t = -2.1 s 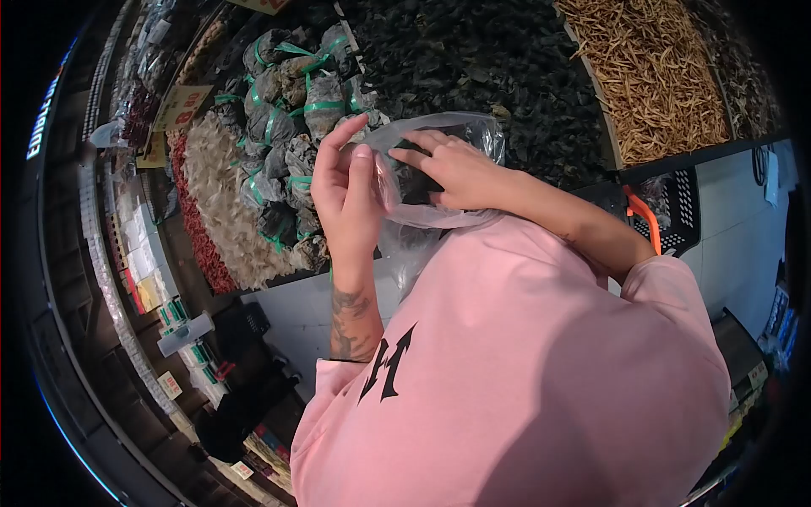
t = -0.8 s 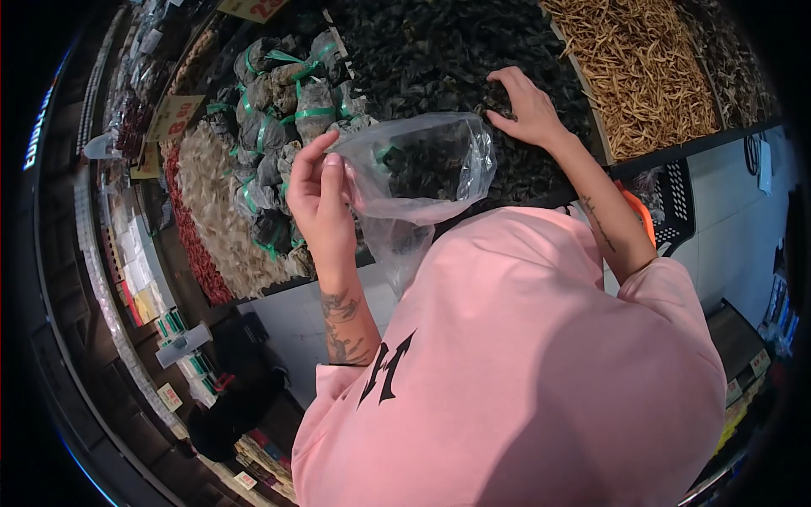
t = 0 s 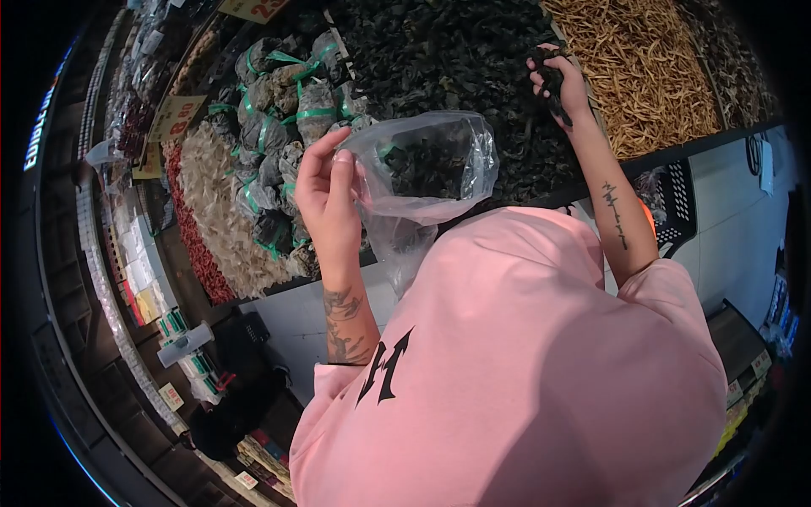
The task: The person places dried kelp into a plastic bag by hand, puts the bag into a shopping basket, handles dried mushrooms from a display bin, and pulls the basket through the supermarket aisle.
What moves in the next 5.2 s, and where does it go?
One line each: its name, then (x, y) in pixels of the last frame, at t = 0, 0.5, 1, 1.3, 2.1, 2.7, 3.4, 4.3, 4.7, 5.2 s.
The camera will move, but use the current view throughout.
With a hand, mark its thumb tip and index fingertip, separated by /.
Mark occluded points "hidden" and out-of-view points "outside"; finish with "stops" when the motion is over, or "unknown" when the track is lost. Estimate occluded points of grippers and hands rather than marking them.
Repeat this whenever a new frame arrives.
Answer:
clear plastic bag: (416, 188) (408, 203) (360, 202) (333, 207) (285, 256) (320, 215) (397, 170) (406, 174) stops
handful of dried kelp: (547, 79) (433, 114) (384, 172) (372, 185) hidden hidden hidden hidden hidden hidden
handful of dried kelp: hidden hidden hidden hidden hidden hidden hidden (463, 93) (501, 67) (534, 64)
left hand: (341, 152)/(343, 131) (348, 148)/(347, 127) (274, 190)/(270, 166) (233, 227)/(231, 208) (187, 291)/(183, 277) (221, 212)/(213, 194) (349, 138)/(353, 123) (364, 151)/(371, 141) (353, 152)/(362, 140) (356, 148)/(365, 136)
right hand: (547, 61)/(538, 49) (437, 127)/(405, 113) (385, 195)/(360, 156) (353, 147)/(343, 138) (237, 207)/(239, 208) (419, 142)/(430, 140) (442, 192)/(442, 175) (463, 113)/(467, 73) (487, 78)/(495, 66) (527, 40)/(523, 37)

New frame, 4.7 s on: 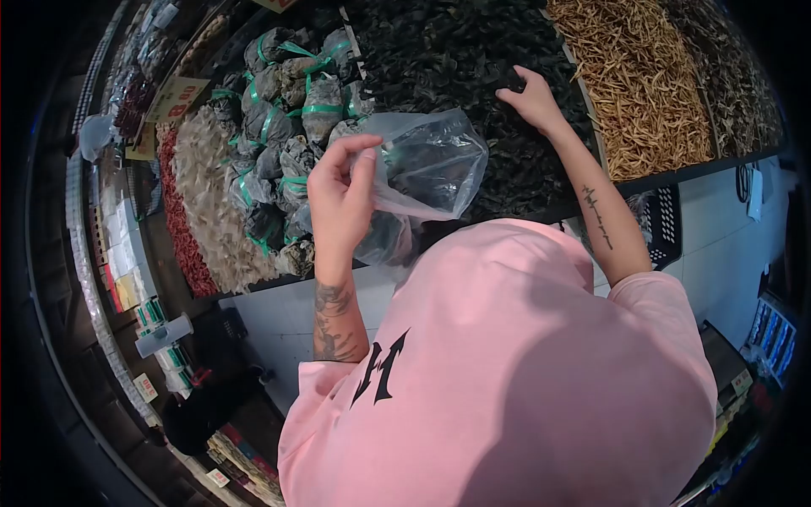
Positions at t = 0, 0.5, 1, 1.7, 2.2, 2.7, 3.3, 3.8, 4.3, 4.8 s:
clear plastic bag: (416, 180) (416, 179) (408, 194) (418, 174) (419, 175) (419, 176) (415, 179) (405, 203) (398, 180) (414, 178)
handful of dried kelp: (512, 84) (548, 84) (391, 165) hidden hidden hidden hidden hidden hidden hidden
handful of dried kelp: hidden hidden hidden hidden (493, 128) (498, 127) (544, 89) hidden hidden hidden
left hand: (370, 152)/(378, 140) (373, 147)/(383, 136) (367, 136)/(378, 122) (370, 141)/(379, 128) (377, 149)/(386, 137) (374, 151)/(384, 139) (373, 148)/(381, 134) (377, 150)/(386, 130) (348, 147)/(357, 128) (383, 134)/(392, 119)
right hand: (498, 92)/(506, 81) (544, 60)/(540, 57) (385, 180)/(374, 148) (489, 147)/(493, 101) (484, 150)/(495, 106) (496, 141)/(497, 110) (531, 62)/(520, 59) (357, 175)/(355, 157) (452, 126)/(453, 107) (522, 136)/(541, 105)

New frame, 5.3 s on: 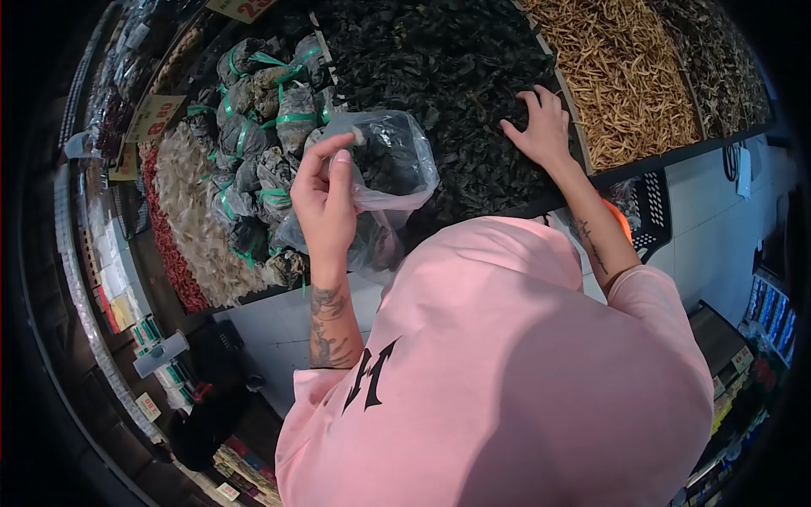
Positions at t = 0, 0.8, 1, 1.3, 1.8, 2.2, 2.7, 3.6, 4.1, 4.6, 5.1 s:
handful of dried kelp: hidden hidden hidden (516, 113) (516, 111) (523, 108) (552, 76) (529, 75) (474, 90) stops
left hand: (344, 153)/(350, 138) (350, 156)/(358, 143) (352, 154)/(360, 143) (351, 157)/(359, 144) (352, 159)/(360, 147) (350, 161)/(357, 150) (353, 160)/(358, 149) (355, 168)/(360, 156) (360, 162)/(365, 150) (362, 168)/(367, 155) (354, 170)/(359, 157)
right hand: (505, 127)/(521, 93) (504, 125)/(521, 90) (504, 128)/(520, 92) (501, 127)/(518, 97) (505, 124)/(518, 94) (512, 116)/(523, 93) (537, 79)/(538, 80) (521, 75)/(532, 49) (486, 99)/(514, 60) (460, 98)/(498, 52) (465, 91)/(492, 49)

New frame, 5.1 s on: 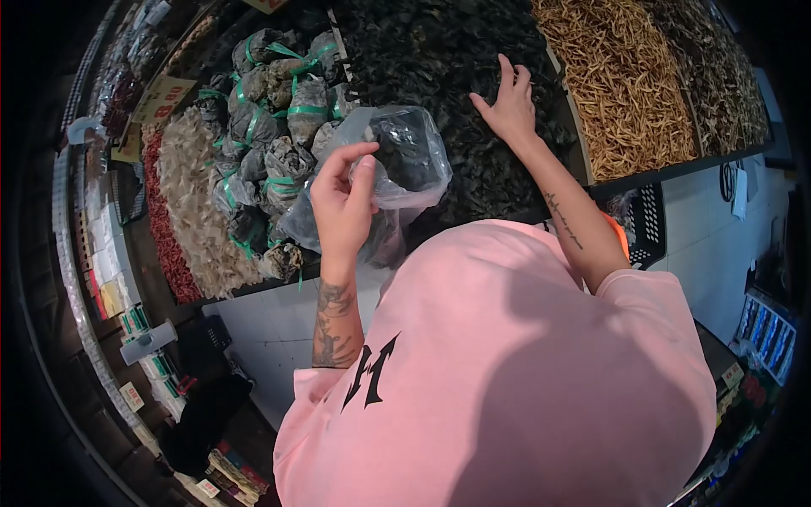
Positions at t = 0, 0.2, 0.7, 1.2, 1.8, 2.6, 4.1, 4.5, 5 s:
clear plastic bag: (393, 180) (391, 180) (388, 179) (386, 180) (376, 188) (322, 203) (366, 202) (364, 208) (375, 205)
handful of dried kelp: (489, 84) (494, 88) (496, 87) (520, 86) (408, 114) hidden hidden hidden hidden
left hand: (370, 159)/(375, 148) (369, 158)/(373, 146) (363, 160)/(369, 148) (359, 160)/(365, 148) (346, 156)/(344, 134) (401, 178)/(402, 140) (313, 209)/(314, 178) (324, 198)/(326, 168) (340, 195)/(343, 167)
right hand: (476, 97)/(505, 58) (485, 100)/(505, 67) (486, 96)/(510, 69) (520, 68)/(525, 60) (438, 118)/(423, 97) (358, 183)/(356, 177) (402, 178)/(396, 148) (399, 171)/(396, 168) (425, 190)/(419, 177)

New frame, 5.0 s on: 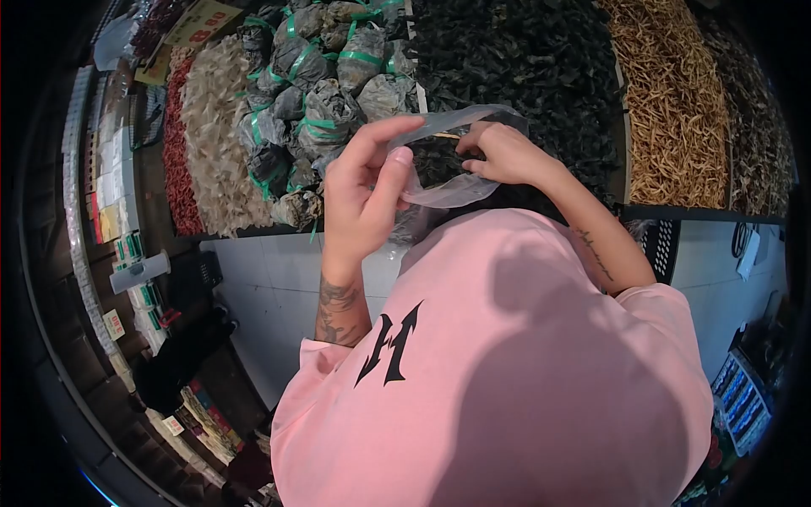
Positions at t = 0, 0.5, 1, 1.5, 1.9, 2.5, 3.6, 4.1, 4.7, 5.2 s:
clear plastic bag: (441, 171) (443, 168) (442, 161) (461, 156) (454, 159) (461, 135) (463, 147) (462, 149) (454, 156) (439, 159)
handful of dried kelp: hidden hidden hidden hidden hidden hidden (583, 57) (583, 57) (587, 68) (583, 104)
yellow dried daylily strand: (445, 136) (456, 134) (469, 132) (484, 130) (472, 120) (484, 148) hidden hidden hidden hidden
left hand: (406, 151)/(413, 121) (416, 148)/(426, 118) (404, 148)/(413, 121) (413, 139)/(421, 112) (448, 147)/(445, 133) (468, 165)/(467, 161) (423, 132)/(428, 118) (430, 135)/(436, 123) (416, 140)/(421, 130) (400, 126)/(393, 119)
right hand: (473, 167)/(468, 152) (459, 141)/(460, 133) (473, 133)/(471, 126) (512, 116)/(504, 108) (518, 111)/(514, 100) (505, 139)/(499, 130) (559, 70)/(586, 49) (534, 78)/(569, 54) (557, 69)/(582, 55) (575, 84)/(554, 70)

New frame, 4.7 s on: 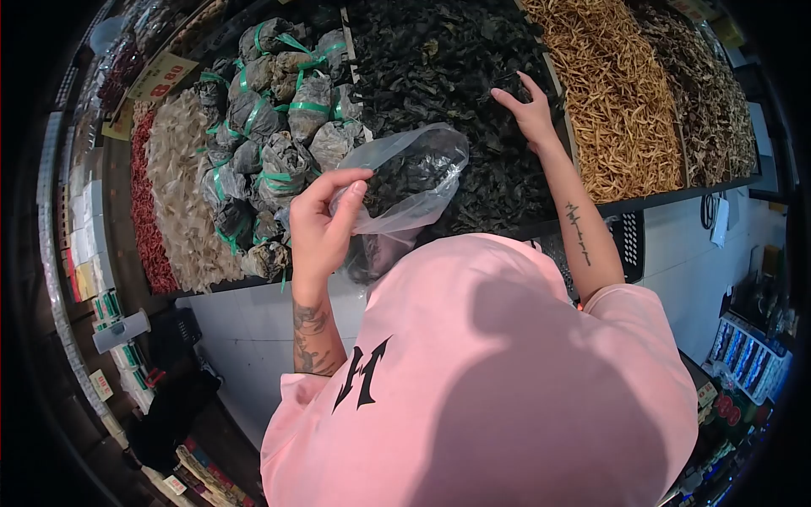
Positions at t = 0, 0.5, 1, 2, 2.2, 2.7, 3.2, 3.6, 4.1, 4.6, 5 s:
clear plastic bag: (399, 196) (387, 200) (379, 216) (292, 211) (290, 211) (269, 243) (251, 234) (342, 196) (345, 188) (335, 182) (306, 205)
handful of dried kelp: (513, 91) (498, 134) (366, 170) hidden hidden hidden hidden hidden hidden hidden hidden
left hand: (362, 187)/(366, 176) (347, 174)/(341, 168) (333, 149)/(332, 143) (200, 217)/(212, 210) (251, 231)/(219, 198) (156, 210)/(169, 230) (106, 296)/(128, 304) (224, 193)/(205, 166) (351, 231)/(341, 224) (392, 265)/(385, 253) (256, 244)/(232, 211)
right hand: (492, 93)/(516, 74) (507, 107)/(487, 96) (378, 190)/(366, 141) (322, 203)/(327, 183) (346, 271)/(352, 259) (352, 246)/(357, 231) (346, 121)/(336, 110) (380, 134)/(373, 125) (483, 84)/(500, 61) (430, 129)/(462, 84) (448, 121)/(459, 96)

